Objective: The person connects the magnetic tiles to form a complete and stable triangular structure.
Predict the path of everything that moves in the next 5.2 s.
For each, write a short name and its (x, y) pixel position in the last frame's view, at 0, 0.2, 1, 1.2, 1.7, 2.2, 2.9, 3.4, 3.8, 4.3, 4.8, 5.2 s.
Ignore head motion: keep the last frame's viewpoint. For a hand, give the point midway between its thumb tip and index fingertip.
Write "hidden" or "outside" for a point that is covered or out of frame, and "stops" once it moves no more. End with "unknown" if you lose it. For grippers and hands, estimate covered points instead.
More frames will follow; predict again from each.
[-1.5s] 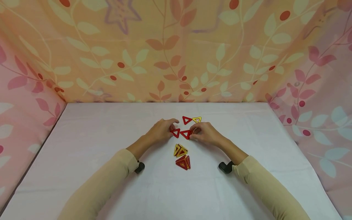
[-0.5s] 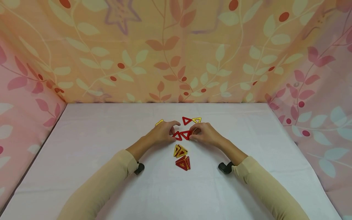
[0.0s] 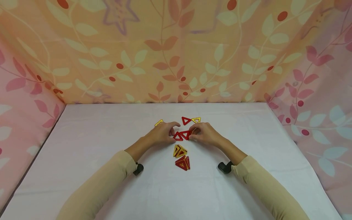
left hand: (178, 135) (178, 136) (179, 136) (179, 136) (179, 134) (181, 132) (185, 129) (185, 128) (185, 130) stops

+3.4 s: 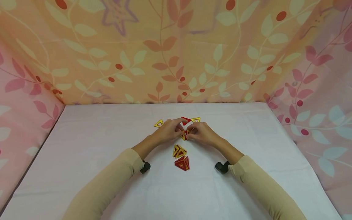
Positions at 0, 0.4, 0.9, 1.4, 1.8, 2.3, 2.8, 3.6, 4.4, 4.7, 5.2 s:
right hand: (186, 135) (186, 135) (186, 135) (186, 136) (185, 136) (188, 124) (187, 116) (185, 118) (186, 121) (185, 122) (185, 124)

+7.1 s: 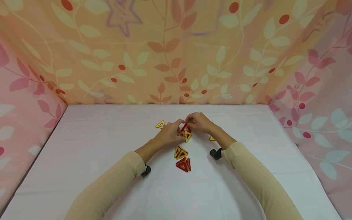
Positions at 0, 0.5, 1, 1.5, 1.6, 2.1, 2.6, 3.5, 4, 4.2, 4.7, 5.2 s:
red and yellow triangular magnetic tile: (185, 128) (185, 128) (185, 129) (186, 130) (185, 130) (185, 131) (185, 132) (186, 131) (185, 131) (185, 132) (184, 134) (184, 137)
right hand: (186, 125) (186, 126) (186, 129) (186, 130) (186, 131) (187, 132) (187, 134) (186, 135) (186, 136) (186, 136) (186, 137) (186, 140)

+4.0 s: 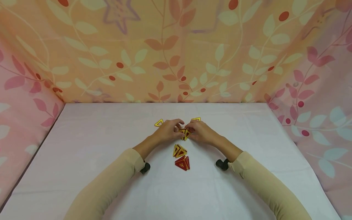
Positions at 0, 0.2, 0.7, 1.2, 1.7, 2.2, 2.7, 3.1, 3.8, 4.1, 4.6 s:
yellow triangular magnetic tile: (197, 120) (197, 120) (197, 120) (197, 120) (197, 120) (197, 120) (197, 120) (197, 121) (192, 122) (190, 124) (187, 124)
left hand: (184, 130) (183, 131) (183, 133) (182, 136) (182, 136) (176, 129) (158, 117) (157, 121) (159, 120) (159, 120) (163, 120)
right hand: (185, 134) (185, 134) (185, 136) (185, 138) (185, 140) (189, 134) (200, 120) (198, 121) (194, 122) (191, 123) (188, 124)

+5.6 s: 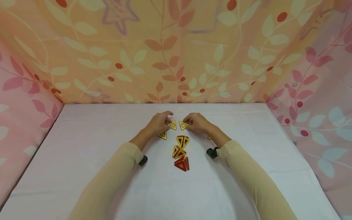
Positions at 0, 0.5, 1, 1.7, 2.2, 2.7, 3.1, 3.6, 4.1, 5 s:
left hand: (171, 121) (172, 121) (174, 122) (174, 122) (174, 121) (174, 121) (175, 121) (175, 121) (170, 123) (164, 129)

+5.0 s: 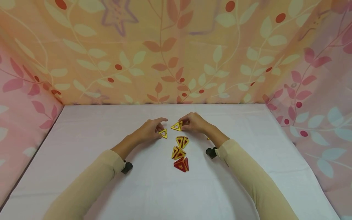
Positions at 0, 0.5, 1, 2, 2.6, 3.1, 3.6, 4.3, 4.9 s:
yellow triangular magnetic tile: (163, 133) (164, 128) (166, 125) (169, 123) (171, 123) (172, 123) (173, 123) (174, 123) (176, 123)
left hand: (164, 129) (164, 124) (165, 121) (167, 119) (168, 119) (168, 117) (170, 117) (173, 119) (173, 123)

